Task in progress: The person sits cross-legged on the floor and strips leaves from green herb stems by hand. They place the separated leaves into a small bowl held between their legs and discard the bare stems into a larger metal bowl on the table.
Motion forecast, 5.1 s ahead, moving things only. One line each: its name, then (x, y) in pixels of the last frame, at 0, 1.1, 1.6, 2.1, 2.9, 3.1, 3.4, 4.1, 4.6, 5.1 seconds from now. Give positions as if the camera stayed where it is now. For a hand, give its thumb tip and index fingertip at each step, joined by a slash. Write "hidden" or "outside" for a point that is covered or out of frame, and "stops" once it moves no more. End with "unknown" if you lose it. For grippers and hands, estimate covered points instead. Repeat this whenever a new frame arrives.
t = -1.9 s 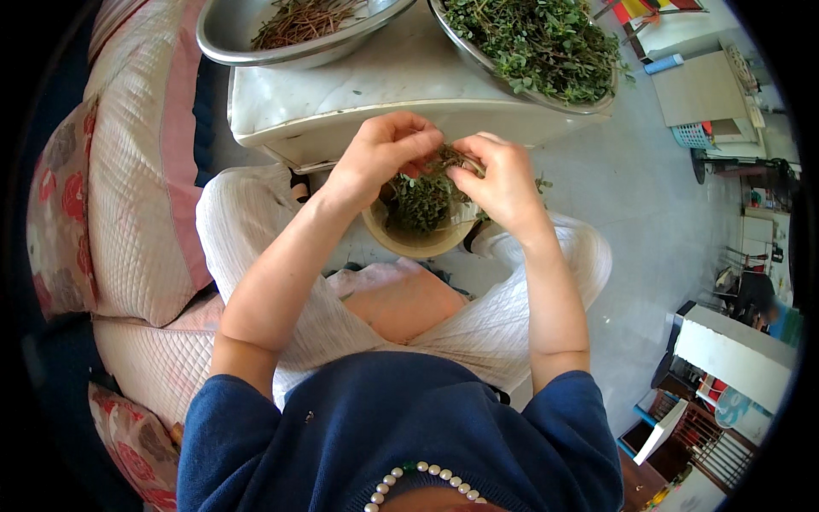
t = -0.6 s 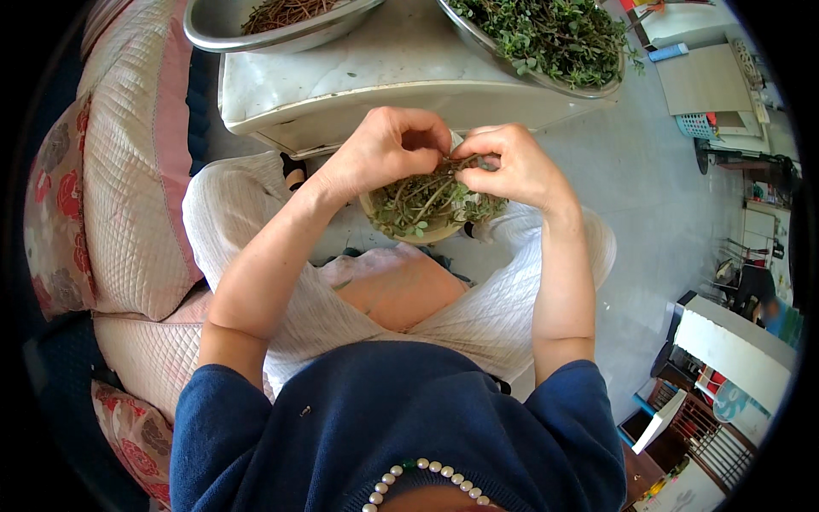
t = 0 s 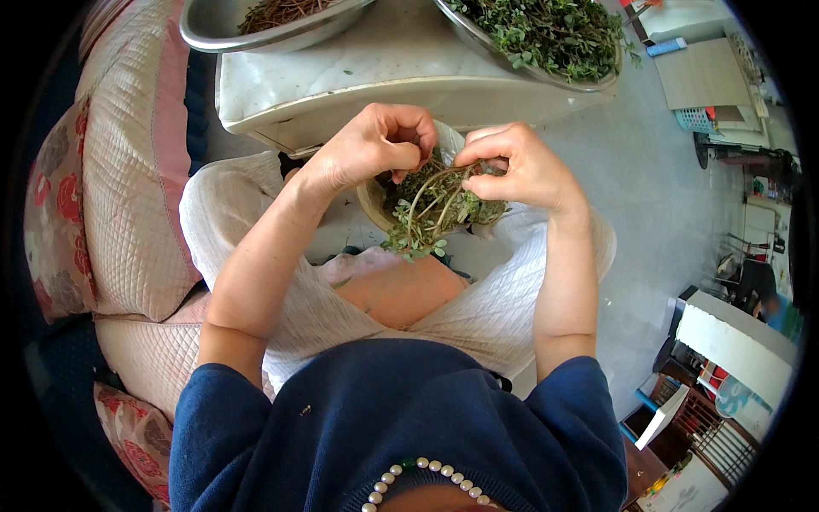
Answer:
leafy green herb sprig bunch: (448, 195) (457, 190) (452, 192) (463, 182) (469, 172) (470, 172) (472, 174) (482, 167) (480, 166) (481, 156)
left hand: (413, 160)/(423, 156) (427, 152)/(429, 145) (437, 169)/(442, 161) (379, 44)/(390, 31) (436, 161)/(442, 163) (435, 162)/(442, 165) (435, 166)/(443, 171) (447, 167)/(463, 173) (431, 164)/(437, 181) (417, 143)/(416, 159)
right hand: (474, 185)/(461, 169) (477, 179)/(468, 161) (471, 182)/(463, 165) (483, 165)/(472, 149) (493, 154)/(485, 136) (496, 154)/(487, 137) (502, 152)/(490, 138) (507, 144)/(496, 131) (513, 145)/(498, 130) (517, 138)/(504, 122)

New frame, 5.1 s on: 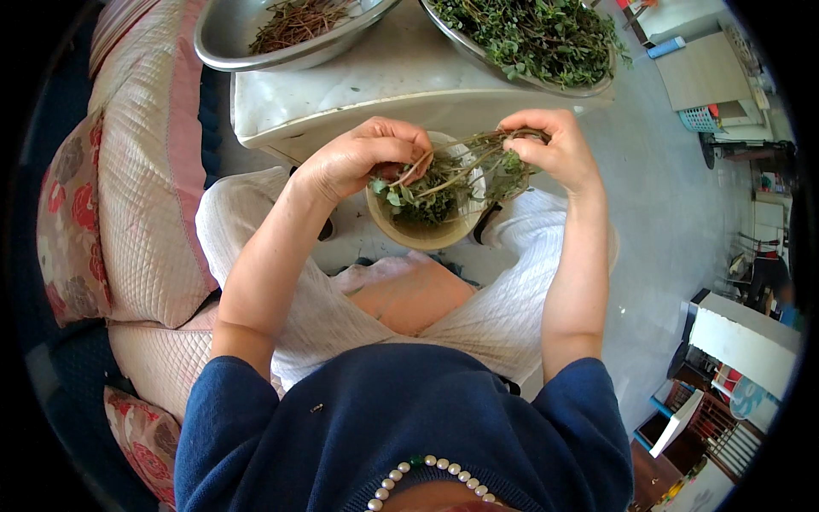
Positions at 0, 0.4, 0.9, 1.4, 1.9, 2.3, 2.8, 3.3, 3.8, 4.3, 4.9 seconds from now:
leafy green herb sprig bunch: (480, 164) (483, 166) (485, 167) (488, 165) (488, 166) (500, 162) (506, 162) (509, 163) (512, 164) (493, 160) (472, 165)
left hand: (419, 154)/(418, 169) (410, 162)/(411, 174) (412, 165)/(423, 171) (438, 167)/(443, 168) (411, 156)/(408, 168) (406, 165)/(409, 174) (394, 149)/(405, 153) (389, 154)/(399, 154) (362, 139)/(366, 134) outside (449, 135)/(453, 125)
right hand: (514, 146)/(502, 131) (517, 150)/(509, 135) (518, 148)/(511, 133) (514, 144)/(507, 130) (519, 150)/(510, 137) (534, 147)/(525, 134) (531, 147)/(522, 134) (531, 148)/(525, 135) (535, 147)/(526, 134) (512, 144)/(503, 129) (483, 149)/(473, 134)

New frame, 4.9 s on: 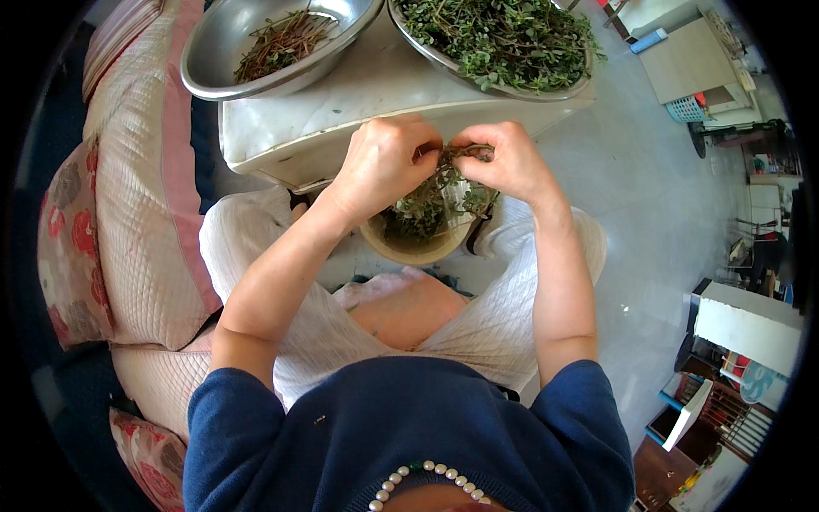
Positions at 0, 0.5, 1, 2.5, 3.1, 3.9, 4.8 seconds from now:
leafy green herb sprig bunch: (453, 179) (444, 182) (451, 175) (453, 176) (442, 180) stops
left hand: (428, 151)/(432, 141) (426, 146)/(430, 145) outside (381, 145)/(383, 135) (411, 167)/(430, 151) (414, 166)/(432, 153) (422, 171)/(432, 166)
right hand: (463, 162)/(453, 148) (464, 159)/(456, 146) (476, 151)/(466, 140) (474, 154)/(471, 141) (456, 159)/(453, 147) stops

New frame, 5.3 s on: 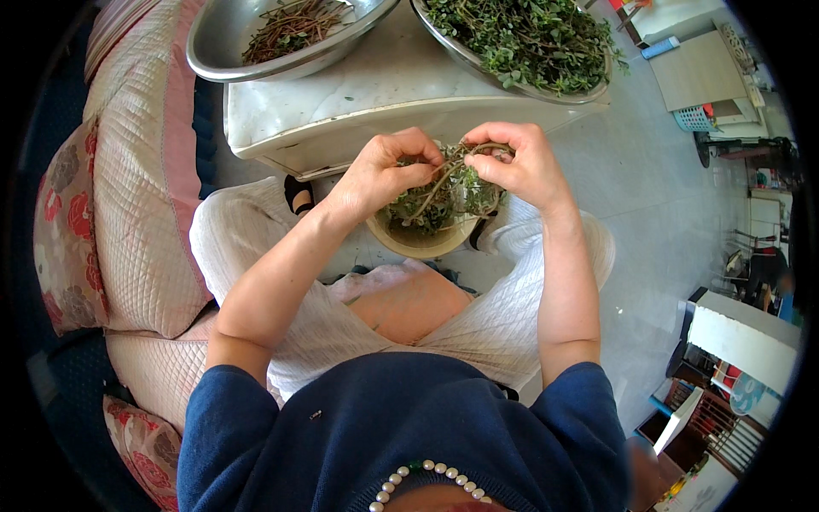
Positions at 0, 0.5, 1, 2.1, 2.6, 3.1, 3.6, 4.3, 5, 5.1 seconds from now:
leafy green herb sprig bunch: (456, 180) (446, 182) (460, 169) (482, 160) (489, 165) (482, 168) (486, 167) (500, 162) (488, 174) (487, 174)
left hand: (428, 173)/(440, 171) (435, 165)/(437, 164) (407, 105)/(412, 100) (420, 153)/(423, 142) (397, 161)/(409, 152) (426, 163)/(428, 165) (415, 149)/(426, 154) (402, 156)/(413, 155) (457, 163)/(472, 175) (459, 166)/(469, 182)
right hand: (473, 160)/(468, 146) (460, 163)/(454, 150) (479, 151)/(473, 137) (500, 135)/(493, 131) (512, 142)/(505, 133) (503, 147)/(498, 141) (515, 142)/(509, 136) (513, 141)/(507, 135) (500, 148)/(490, 143) (500, 149)/(490, 144)

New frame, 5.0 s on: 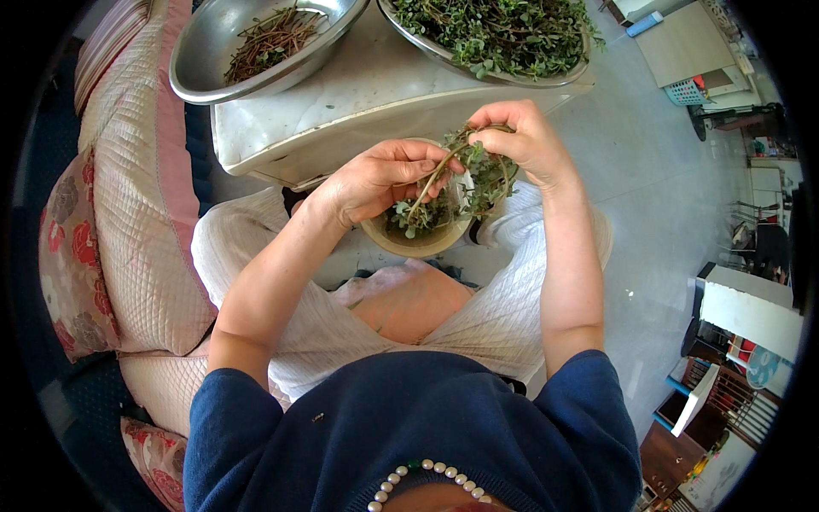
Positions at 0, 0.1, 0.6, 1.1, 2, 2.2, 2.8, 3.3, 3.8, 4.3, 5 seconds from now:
leafy green herb sprig bunch: (470, 166) (469, 167) (468, 171) (484, 158) (486, 161) (493, 156) (488, 159) (493, 157) (502, 150) (516, 139) (503, 145)
left hand: (436, 159)/(454, 169) (438, 162)/(452, 177) (427, 168)/(435, 176) (428, 186)/(448, 190) (423, 190)/(442, 197) (426, 191)/(452, 189) (446, 186)/(469, 190) (436, 191)/(447, 197) (433, 196)/(446, 205) (398, 177)/(406, 181) (399, 168)/(416, 156)
right hand: (480, 139)/(471, 135) (480, 140)/(471, 136) (480, 140)/(473, 136) (498, 122)/(488, 120) (507, 117)/(494, 114) (513, 113)/(500, 110) (508, 116)/(495, 113) (514, 114)/(501, 110) (528, 103)/(514, 98) (536, 107)/(526, 102) (514, 112)/(504, 111)

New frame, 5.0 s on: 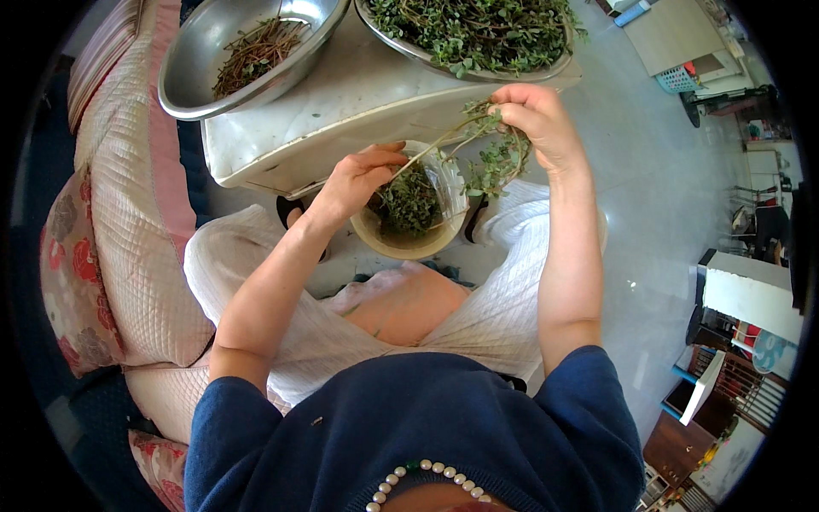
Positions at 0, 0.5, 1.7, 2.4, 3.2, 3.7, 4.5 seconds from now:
leafy green herb sprig bunch: (489, 143) (470, 151) (466, 146) (466, 147) (471, 150) (446, 142) (429, 138)
left hand: (386, 172)/(404, 158) (410, 160)/(416, 155) (403, 154)/(408, 156) (393, 139)/(399, 133) (235, 46)/(244, 28) (396, 124)/(409, 119) (414, 131)/(425, 134)
right hand: (498, 109)/(488, 108) (469, 125)/(462, 122) (467, 123)/(463, 123) (479, 116)/(474, 116) (489, 107)/(475, 102) (458, 118)/(444, 105) (436, 124)/(431, 110)

